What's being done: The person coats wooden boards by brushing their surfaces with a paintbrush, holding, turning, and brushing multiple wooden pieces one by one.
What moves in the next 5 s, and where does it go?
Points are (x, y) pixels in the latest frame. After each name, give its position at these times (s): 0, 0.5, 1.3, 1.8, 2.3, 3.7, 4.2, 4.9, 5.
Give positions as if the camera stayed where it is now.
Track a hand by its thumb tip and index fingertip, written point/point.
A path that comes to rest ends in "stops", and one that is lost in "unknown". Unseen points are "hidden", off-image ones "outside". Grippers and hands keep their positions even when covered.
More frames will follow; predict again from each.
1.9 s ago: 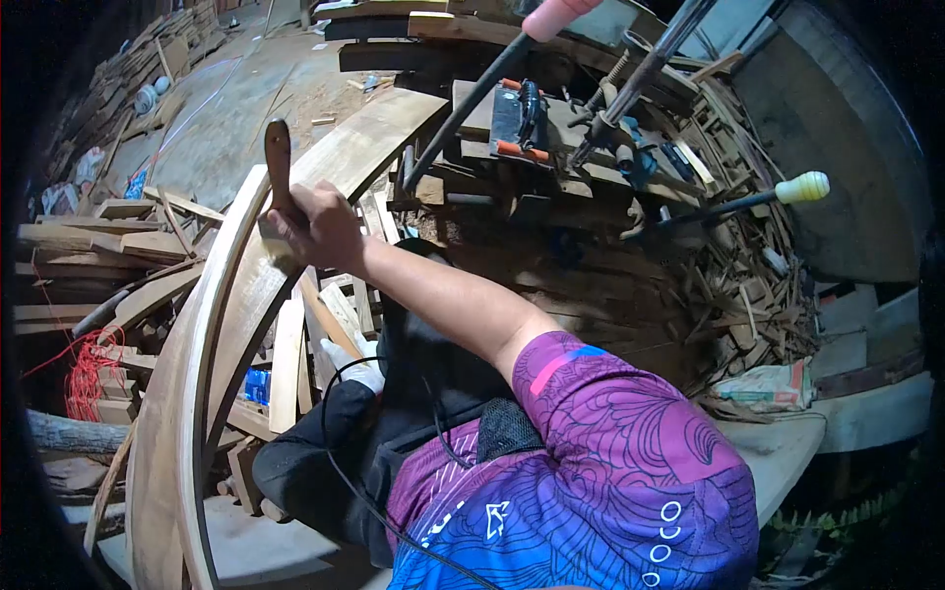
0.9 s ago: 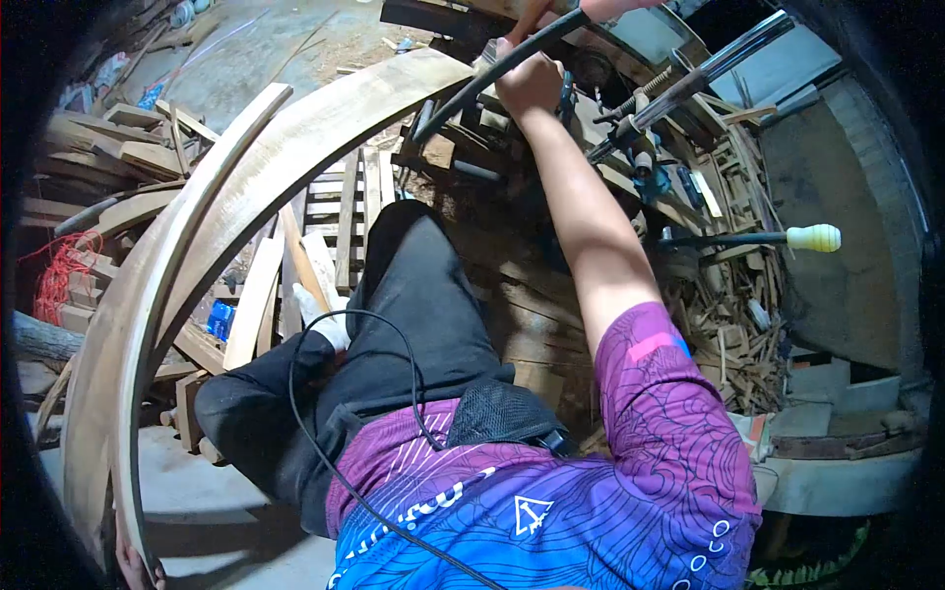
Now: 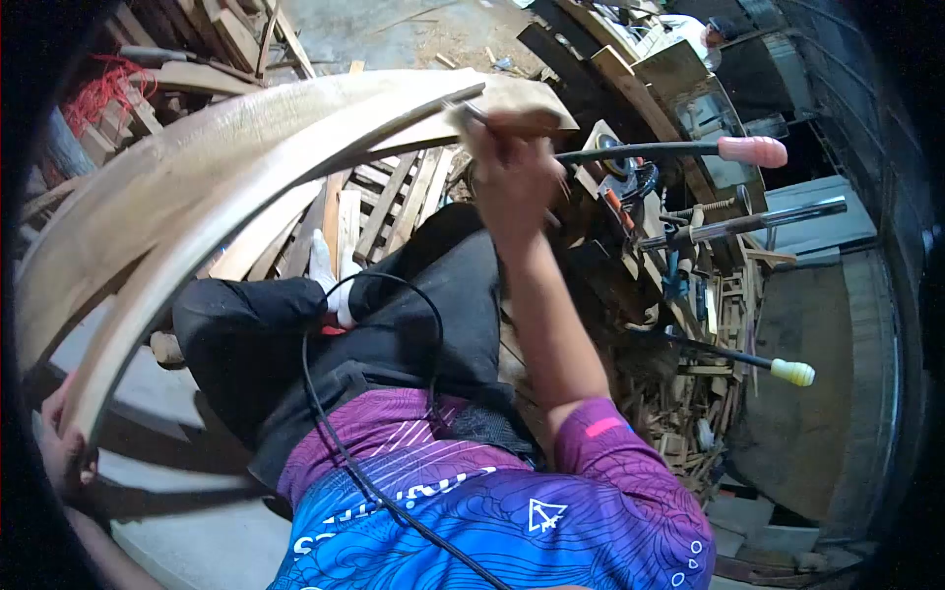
paintbrush with orange-brown wooden handle: (502, 121) (464, 74) (367, 99) (485, 85) (654, 134) (556, 149) (595, 175) (588, 174) (559, 156)
narrow curved pale wooden strip: (219, 211) (251, 210) (216, 228) (206, 239) (258, 214) (245, 227) (258, 222) (243, 233) (232, 241)
left hand: (79, 427)/(72, 381) (96, 393)/(111, 345) (82, 395)/(96, 342) (103, 435)/(97, 345) (103, 417)/(99, 342) stops
right hand: (480, 125)/(494, 121) (444, 80)/(458, 72) (376, 84)/(378, 73) (477, 85)/(483, 82) (835, 318)/(829, 192) (680, 185)/(649, 136) (624, 180)/(602, 159) (600, 179)/(574, 160) (596, 176)/(570, 158)

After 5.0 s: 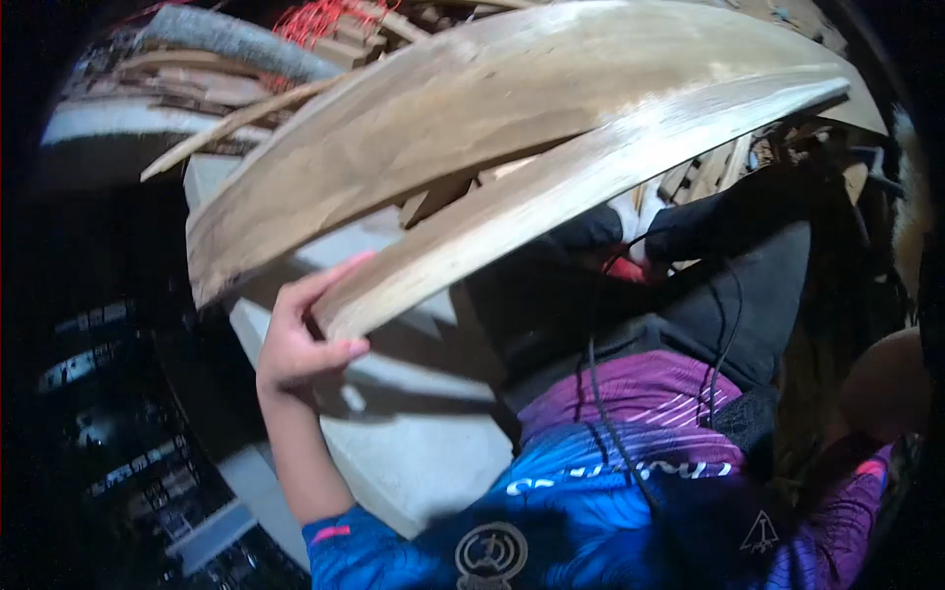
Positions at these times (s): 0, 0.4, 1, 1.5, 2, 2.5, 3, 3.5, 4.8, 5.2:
paintbrush with orange-brown wooden handle: (912, 206) (878, 205) (788, 127) (738, 57) (628, 137) (573, 212) (538, 279) (509, 298) (557, 189) (590, 163)
narrow curved pale wooden strip: (583, 174) (548, 187) (554, 165) (591, 106) (601, 75) (609, 79) (618, 77) (611, 86) (633, 53) (652, 49)
left hand: (362, 351)/(362, 257) (358, 344)/(362, 250) (374, 335)/(377, 251) (498, 288)/(448, 204) (499, 293)/(452, 205) (501, 307)/(451, 209) (502, 300)/(446, 205) (499, 305)/(448, 203) (500, 310)/(456, 212) (507, 309)/(459, 205)

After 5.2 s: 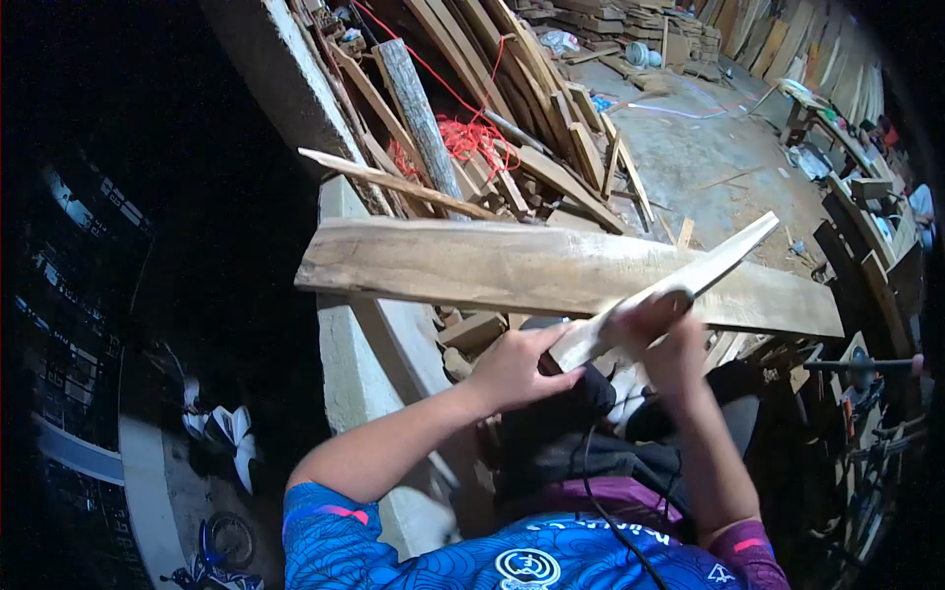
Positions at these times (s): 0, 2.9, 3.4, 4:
paintbrush with orange-brown wooden handle: (641, 323) hidden (746, 246) (787, 241)
narrow curved pale wooden strip: (679, 283) hidden (741, 297) (735, 294)

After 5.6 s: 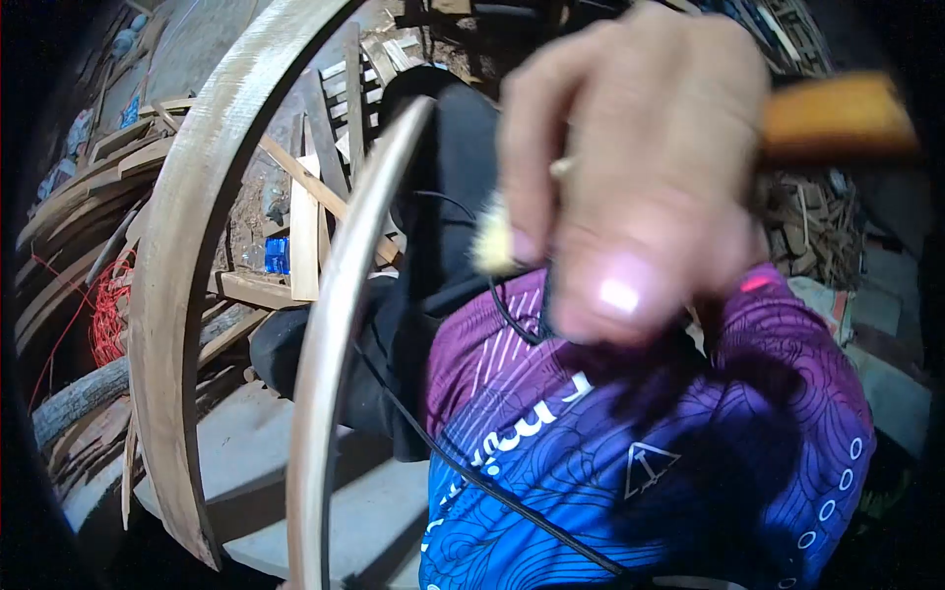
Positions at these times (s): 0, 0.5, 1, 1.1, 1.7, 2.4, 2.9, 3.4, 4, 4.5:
paintbrush with orange-brown wooden handle: hidden (421, 151) (445, 163) (445, 161) (440, 159) (467, 156) (458, 162) (442, 155) (432, 164) (444, 159)
narrow curved pale wooden strip: hidden (312, 195) (303, 169) (310, 158) (311, 98) stops
flat tan wooden slat: (322, 195) (322, 195) (322, 195) (322, 195) (322, 195) (311, 160) (306, 164) (301, 219) (287, 215) (266, 235)

